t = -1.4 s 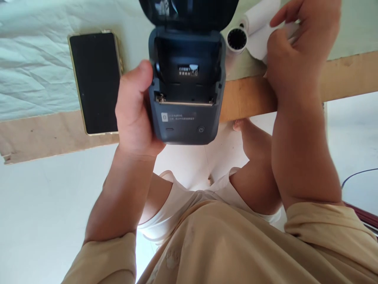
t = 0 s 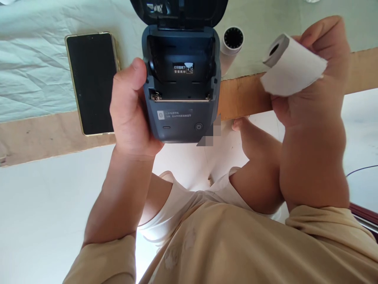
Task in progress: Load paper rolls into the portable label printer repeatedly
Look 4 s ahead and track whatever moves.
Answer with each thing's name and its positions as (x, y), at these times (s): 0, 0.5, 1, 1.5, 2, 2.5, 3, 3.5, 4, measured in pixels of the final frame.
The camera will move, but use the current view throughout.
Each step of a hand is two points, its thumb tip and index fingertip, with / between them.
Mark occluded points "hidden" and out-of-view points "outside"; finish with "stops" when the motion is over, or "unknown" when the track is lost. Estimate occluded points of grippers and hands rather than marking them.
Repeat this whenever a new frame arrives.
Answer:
dark blue portable label printer: (182, 77) (183, 78) (182, 79) (183, 80) (182, 80) (182, 81) (181, 81) (181, 84) (175, 81)
white paper roll with loose end: (291, 63) (301, 39) (275, 64) (264, 72) (269, 81) (264, 83) (268, 76) (262, 77) (275, 62)
left hand: (135, 57)/(184, 57) (123, 51)/(188, 56) (125, 51)/(182, 58) (134, 55)/(184, 62) (114, 54)/(181, 66) (132, 57)/(192, 56) (125, 60)/(169, 70) (135, 59)/(181, 67) (113, 58)/(175, 59)
right hand: (280, 54)/(302, 56) (296, 53)/(298, 40) (286, 58)/(287, 52) (268, 88)/(251, 50) (244, 93)/(252, 65) (257, 99)/(255, 61) (261, 86)/(257, 73) (253, 87)/(258, 84) (274, 76)/(266, 61)

